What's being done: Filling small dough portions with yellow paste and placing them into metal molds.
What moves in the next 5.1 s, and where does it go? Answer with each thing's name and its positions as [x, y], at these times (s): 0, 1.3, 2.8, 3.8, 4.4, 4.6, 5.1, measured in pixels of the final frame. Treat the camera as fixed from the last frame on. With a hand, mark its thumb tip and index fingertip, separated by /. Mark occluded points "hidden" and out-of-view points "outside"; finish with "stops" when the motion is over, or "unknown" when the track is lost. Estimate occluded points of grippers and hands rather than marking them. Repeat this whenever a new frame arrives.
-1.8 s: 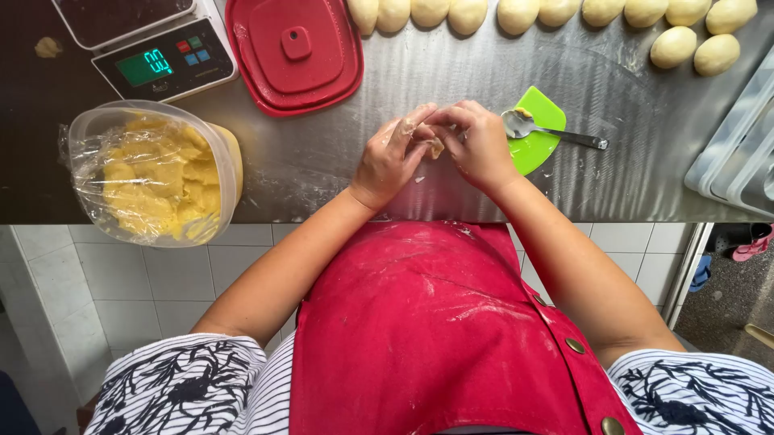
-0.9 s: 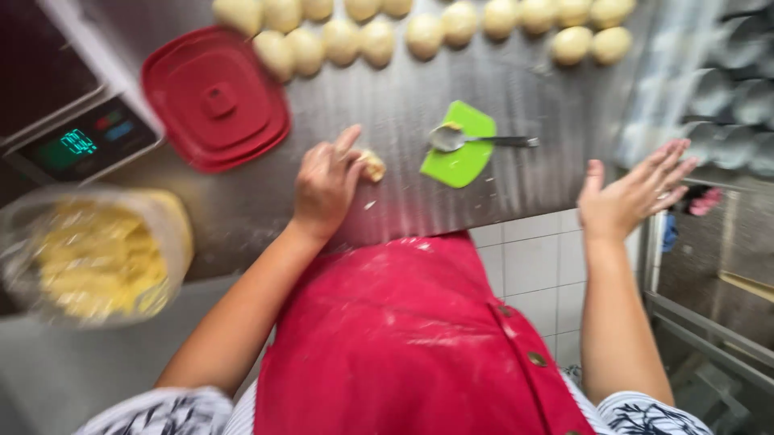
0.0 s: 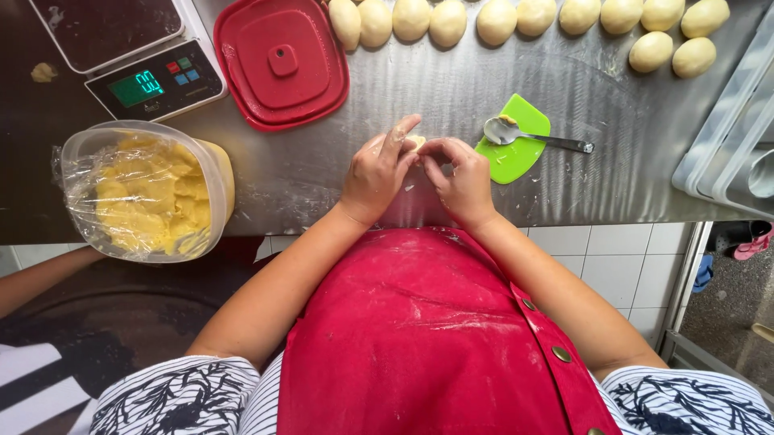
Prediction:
filled dough ball: [415, 144] [407, 137] [405, 142] [396, 153] [402, 160] [399, 152] [387, 171]
left hand: [416, 154]/[416, 116] [397, 153]/[403, 108] [398, 143]/[390, 109] [374, 151]/[375, 126] [378, 154]/[384, 116] [372, 153]/[379, 113] [367, 170]/[369, 120]
right hand: [424, 157]/[425, 150] [429, 141]/[422, 131] [409, 160]/[410, 131] [400, 174]/[405, 161] [417, 155]/[416, 149] [409, 176]/[406, 138] [395, 180]/[386, 175]

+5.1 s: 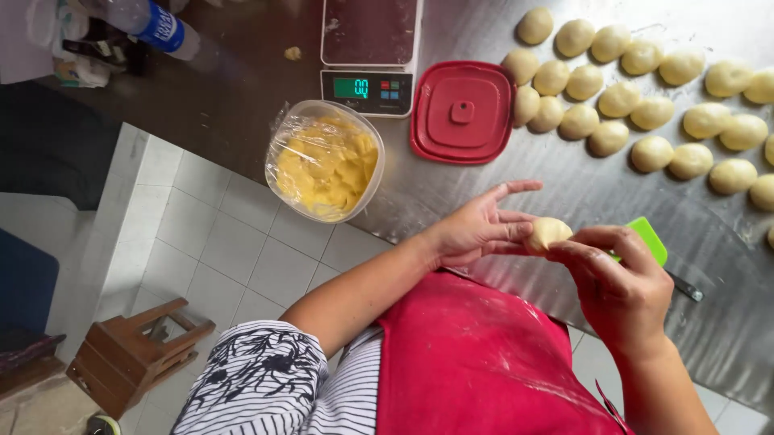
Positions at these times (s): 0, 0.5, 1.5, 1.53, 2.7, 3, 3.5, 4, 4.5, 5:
filled dough ball: [549, 234] [607, 248] outside outside outside outside outside outside [754, 297] [734, 288]
left hand: [527, 225]/[539, 185] [558, 238]/[578, 188] [753, 330]/[763, 268] [751, 329]/[760, 269] [691, 252]/[697, 231] outside outside [743, 301]/[760, 252] [654, 292]/[701, 245] [639, 281]/[697, 272]
right hand: [562, 246]/[562, 239] [587, 255]/[597, 250] [746, 364]/outside [747, 362]/outside outside outside outside outside [771, 327]/outside [664, 310]/[673, 293]

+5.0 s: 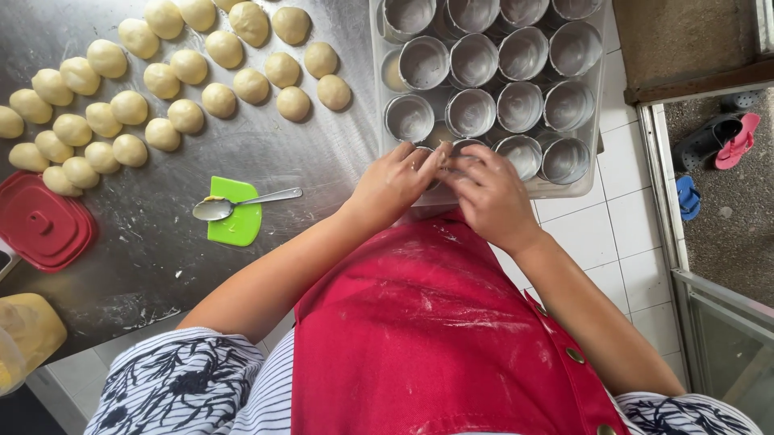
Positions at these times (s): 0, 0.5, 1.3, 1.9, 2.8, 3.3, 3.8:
filled dough ball: [421, 167] [422, 161] [400, 165] stops
pale dough portion: hidden hidden outside [135, 209] [240, 226] [254, 248] [253, 263]
pale dough portion: outside outside outside outside [256, 210] [244, 228] [244, 228]
left hand: [426, 178]/[446, 141] [402, 176]/[423, 133] outside [147, 212]/[99, 162] [270, 260]/[252, 232] [259, 282]/[221, 265] [270, 255]/[224, 230]
right hand: [454, 187]/[445, 172] [455, 181]/[434, 160] [446, 74]/[427, 61] outside [302, 234]/[279, 224] unknown

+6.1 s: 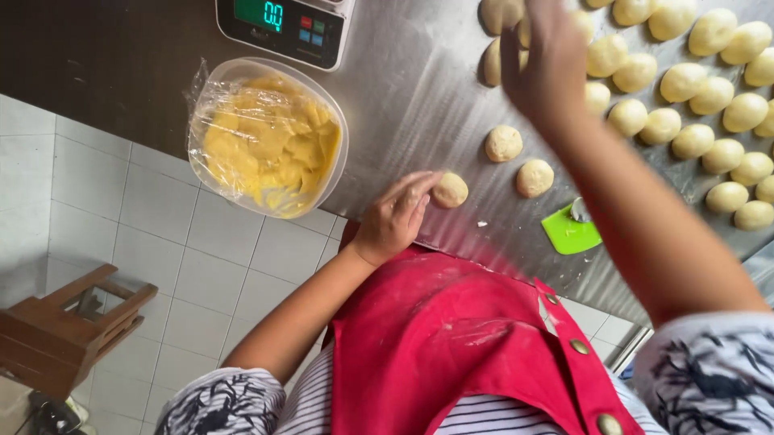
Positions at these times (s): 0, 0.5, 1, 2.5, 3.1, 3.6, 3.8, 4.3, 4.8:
pale dough portion: [450, 190] [457, 167] [468, 173] [467, 169] [467, 155] [465, 163] [462, 178] stops
metal spoon: [583, 211] [583, 211] [583, 211] [583, 211] [583, 211] [583, 211] [583, 211] [583, 211] [608, 218]
left hand: [427, 196]/[435, 174] [446, 219]/[451, 169] [462, 197]/[464, 148] [472, 182]/[480, 138] [455, 214]/[466, 171] [450, 233]/[465, 194] [451, 217]/[462, 177] [468, 185]/[474, 143] [454, 190]/[452, 150]
right hand: [508, 29]/[519, 3] [468, 227]/[473, 183] [471, 214]/[491, 166] [472, 200]/[486, 148] [475, 221]/[481, 176] [477, 233]/[478, 195] [486, 229]/[490, 191] [548, 195]/[550, 183] [622, 233]/[627, 231]

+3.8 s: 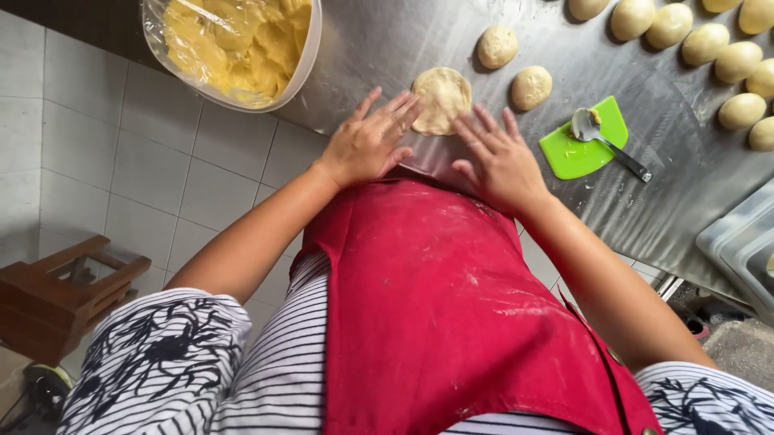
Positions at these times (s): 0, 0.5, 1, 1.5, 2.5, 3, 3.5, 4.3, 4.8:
metal spoon: [607, 143] [607, 143] [598, 150] [284, 61] [279, 72] [386, 66] [210, 68] [346, 98] [410, 115]
left hand: [413, 151]/[421, 101] [429, 111]/[431, 55] [408, 113]/[398, 57] [262, 148]/[156, 109] [265, 157]/[156, 115] [335, 155]/[269, 117] [228, 139]/[84, 76] [331, 187]/[281, 113] [388, 172]/[397, 104]
right hand: [454, 165]/[457, 120] [522, 121]/[524, 105] [615, 173]/[621, 171] [359, 53]/[344, 53] [335, 44]/[331, 49] [447, 74]/[440, 75] [246, 53]/[246, 55] [391, 102]/[393, 104] [445, 126]/[444, 124]

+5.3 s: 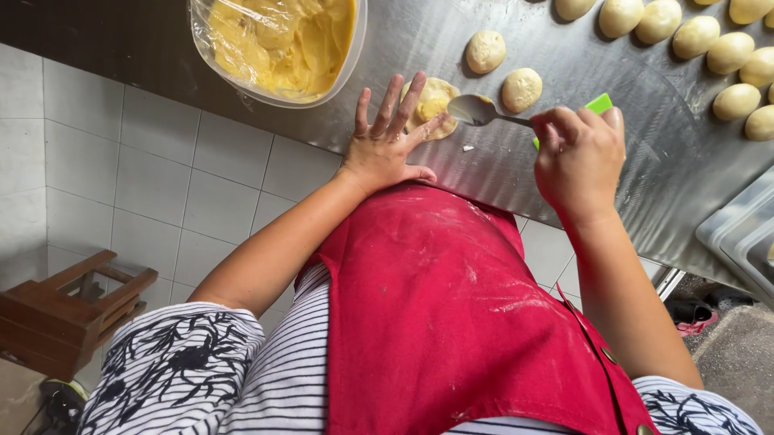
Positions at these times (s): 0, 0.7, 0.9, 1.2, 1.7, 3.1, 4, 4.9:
metal spoon: [498, 116] [448, 84] [335, 45] [305, 79] [327, 53] [497, 132] [599, 150] [597, 163]
left hand: [434, 180]/[443, 116] [405, 210]/[405, 141] [340, 174]/[299, 138] [308, 145]/[257, 115] [327, 157]/[259, 116] [441, 184]/[441, 119] [405, 123]/[408, 66] [406, 120]/[407, 63]
right hand: [539, 128]/[536, 130] [513, 92]/[500, 90] [411, 18]/[389, 22] [337, 71]/[324, 64] [381, 16]/[369, 25] [534, 144]/[531, 143] [628, 175]/[628, 174] [623, 189]/[625, 183]

